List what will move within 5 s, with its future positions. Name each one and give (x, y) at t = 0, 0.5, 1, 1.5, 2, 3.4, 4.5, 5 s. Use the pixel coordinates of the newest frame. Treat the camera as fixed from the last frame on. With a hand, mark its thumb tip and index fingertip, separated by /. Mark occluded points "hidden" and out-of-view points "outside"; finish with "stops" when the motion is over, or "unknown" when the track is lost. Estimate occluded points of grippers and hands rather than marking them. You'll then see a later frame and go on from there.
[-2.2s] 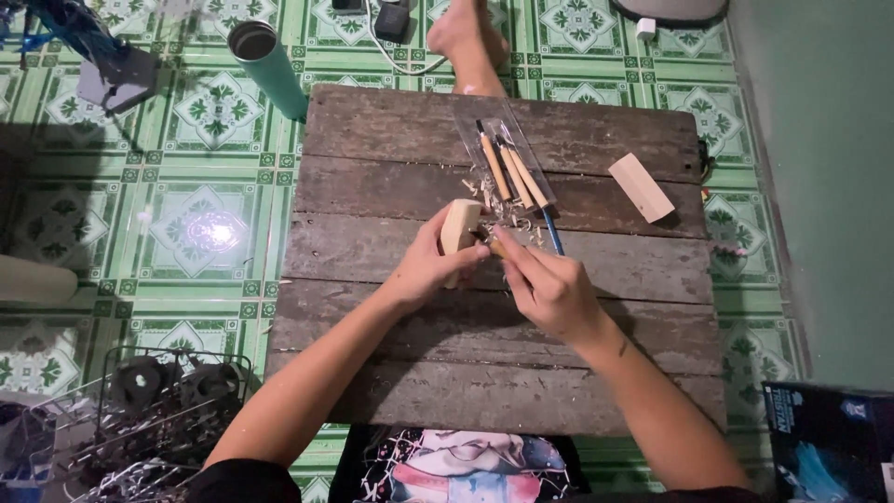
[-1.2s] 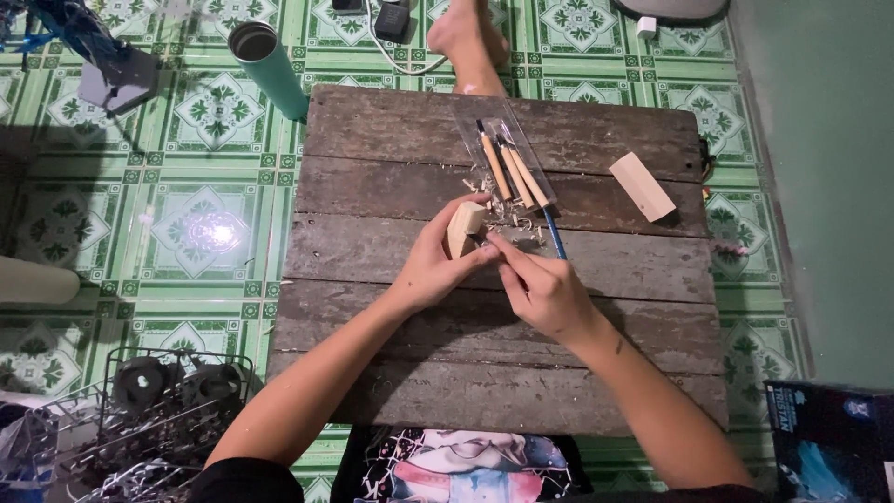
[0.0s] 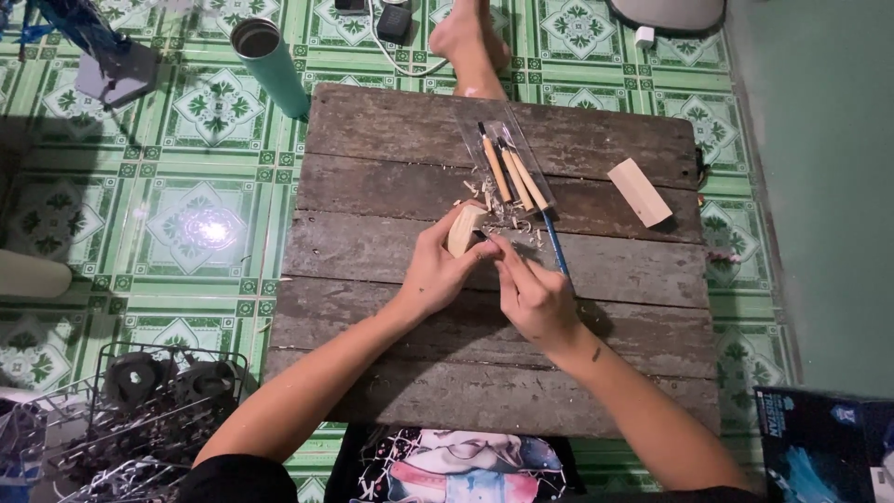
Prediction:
wood-handled carving knife: (496, 249) (496, 241) (499, 246) (495, 249) (496, 250) (501, 246) (503, 243) (533, 225)
right hand: (504, 265)/(494, 243) (501, 247)/(493, 222) (505, 259)/(495, 235) (502, 261)/(490, 244) (504, 265)/(491, 250) (508, 257)/(498, 235) (509, 254)/(505, 230) (539, 237)/(531, 208)

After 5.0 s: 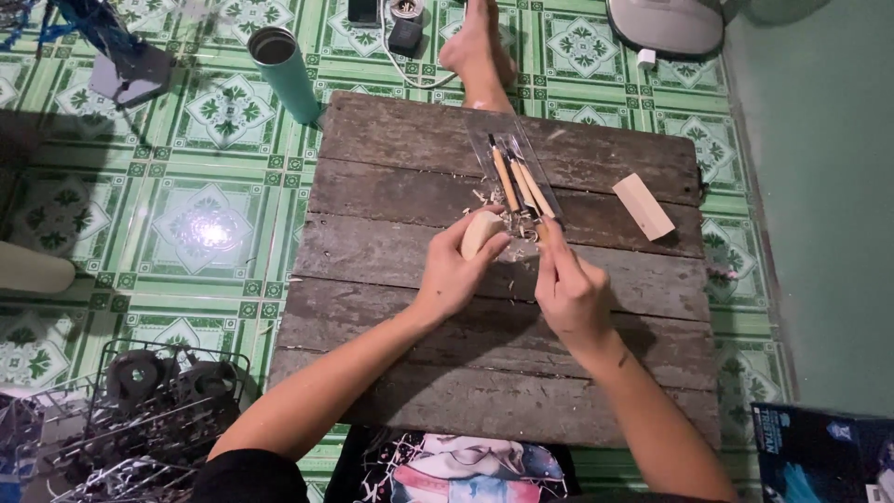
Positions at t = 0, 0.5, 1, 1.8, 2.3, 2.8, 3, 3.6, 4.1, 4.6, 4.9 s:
wood-handled carving knife: (541, 233) (515, 247) (510, 249) (507, 253) (507, 253) (514, 243) (519, 239) (511, 251) (509, 251) (511, 248) (521, 233)
left hand: (510, 238)/(503, 216) (510, 247)/(498, 202) (506, 242)/(496, 204) (511, 247)/(489, 217) (509, 245)/(477, 244) (514, 236)/(485, 250) (519, 241)/(486, 246) (516, 245)/(490, 221) (515, 245)/(479, 243) stops
right hand: (546, 245)/(540, 217) (515, 256)/(504, 235) (513, 259)/(502, 238) (516, 268)/(507, 248) (513, 266)/(509, 245) (520, 255)/(514, 230) (523, 251)/(514, 224) (514, 263)/(503, 243) (515, 265)/(510, 246) (515, 258)/(512, 234) (527, 250)/(521, 225)

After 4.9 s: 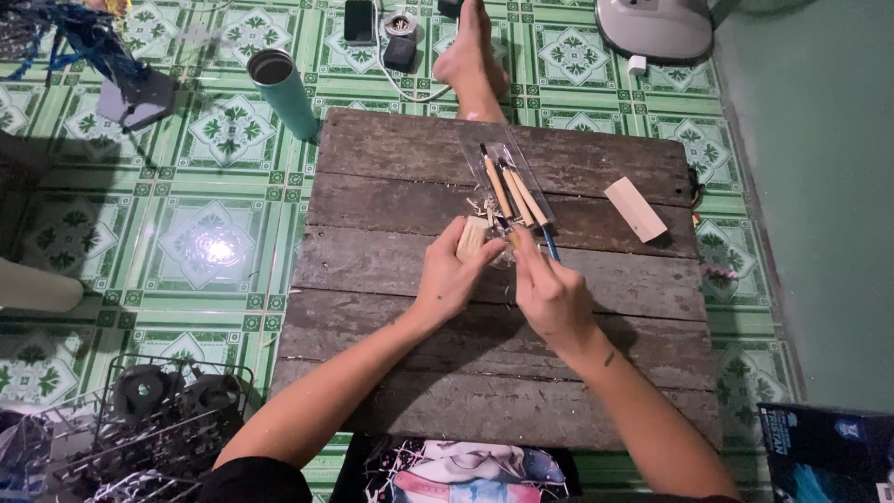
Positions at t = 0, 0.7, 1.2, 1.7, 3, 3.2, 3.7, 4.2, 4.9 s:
wood-handled carving knife: (513, 239) (507, 249) (502, 256) (499, 259) (501, 266) (500, 267) (499, 270) (500, 268) (504, 261)
left hand: (508, 239)/(479, 248) (492, 243)/(488, 227) (494, 250)/(494, 221) (503, 260)/(489, 222) (503, 265)/(495, 229) (502, 269)/(497, 235) (492, 266)/(488, 239) (500, 262)/(489, 244) (508, 257)/(496, 245)
right hand: (519, 255)/(513, 231) (507, 259)/(495, 237) (505, 268)/(492, 245) (501, 269)/(490, 254) (511, 278)/(497, 262) (511, 280)/(496, 263) (510, 282)/(494, 266) (506, 281)/(497, 257) (511, 275)/(500, 249)

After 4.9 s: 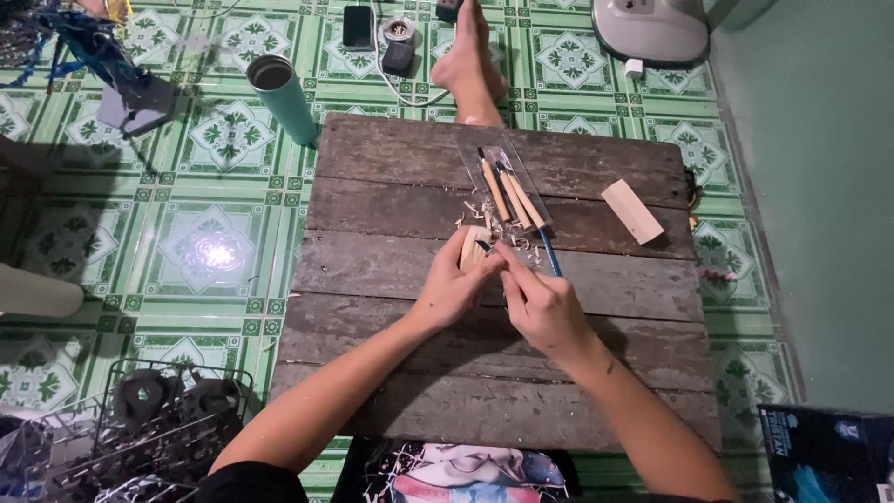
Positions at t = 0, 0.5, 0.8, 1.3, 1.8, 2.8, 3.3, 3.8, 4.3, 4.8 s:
partly carved wooden block: (475, 250) (475, 250) (473, 251) (474, 252) (473, 251) (434, 230) (455, 247) (461, 267) stops
left hand: (505, 259)/(494, 247) (500, 266)/(494, 241) (499, 264)/(487, 246) (502, 258)/(486, 251) (503, 254)/(484, 251) (466, 228)/(449, 207) (484, 257)/(481, 228) (477, 268)/(494, 236) (487, 251)/(470, 229) (463, 256)/(483, 224)

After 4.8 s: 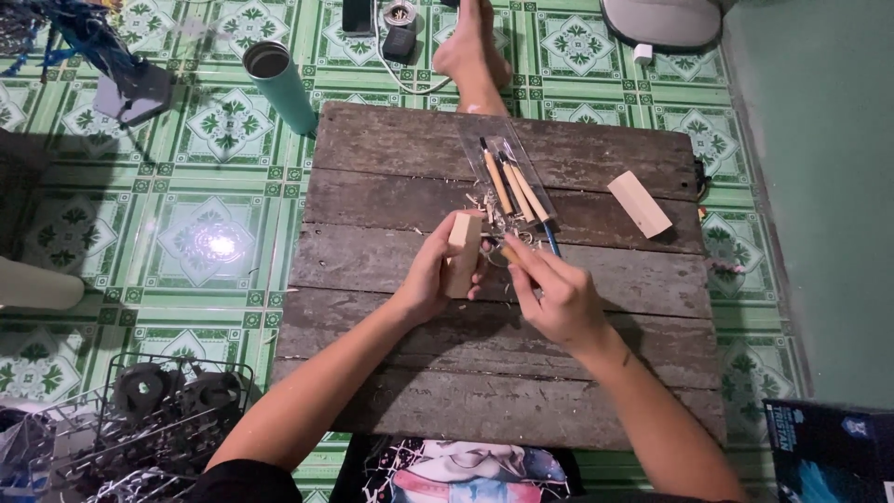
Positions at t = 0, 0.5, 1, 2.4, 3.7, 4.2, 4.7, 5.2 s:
partly carved wooden block: (462, 256) (466, 256) (470, 252) (472, 244) stops
left hand: (463, 250)/(484, 217) (472, 267)/(493, 217) (496, 270)/(495, 227) (500, 250)/(491, 237) (503, 258)/(490, 216) (502, 258)/(487, 217) (500, 251)/(482, 223) (500, 245)/(485, 237)
right hand: (507, 263)/(497, 238) (496, 272)/(485, 248) (504, 273)/(488, 250) (503, 268)/(495, 244) (497, 266)/(488, 248) (494, 268)/(486, 256) (501, 272)/(493, 253) (499, 266)/(495, 244)

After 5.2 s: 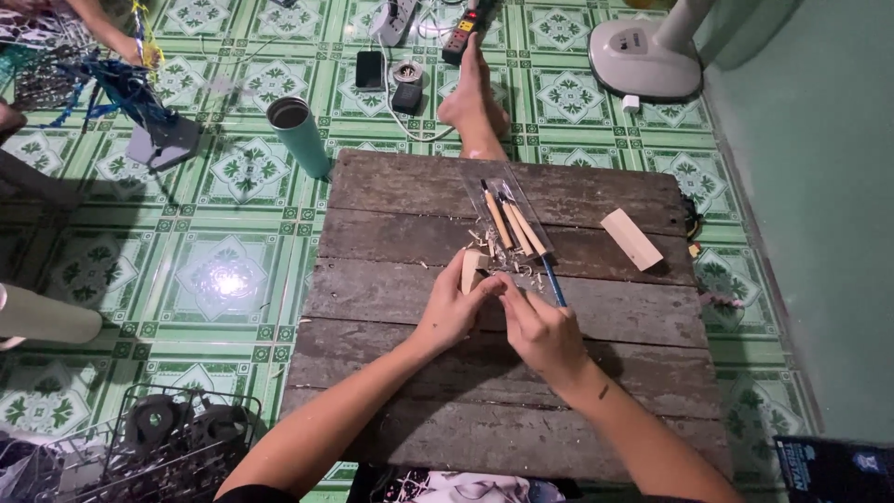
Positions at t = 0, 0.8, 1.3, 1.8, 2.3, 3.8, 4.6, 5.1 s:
partly carved wooden block: (474, 271) (464, 273) (437, 258) (465, 271) stops
left hand: (501, 277)/(487, 270) (491, 269)/(479, 271) (472, 251)/(456, 238) (491, 290)/(485, 246) (501, 292)/(488, 241) (504, 283)/(491, 267) (499, 271)/(487, 291) (503, 279)/(486, 278)

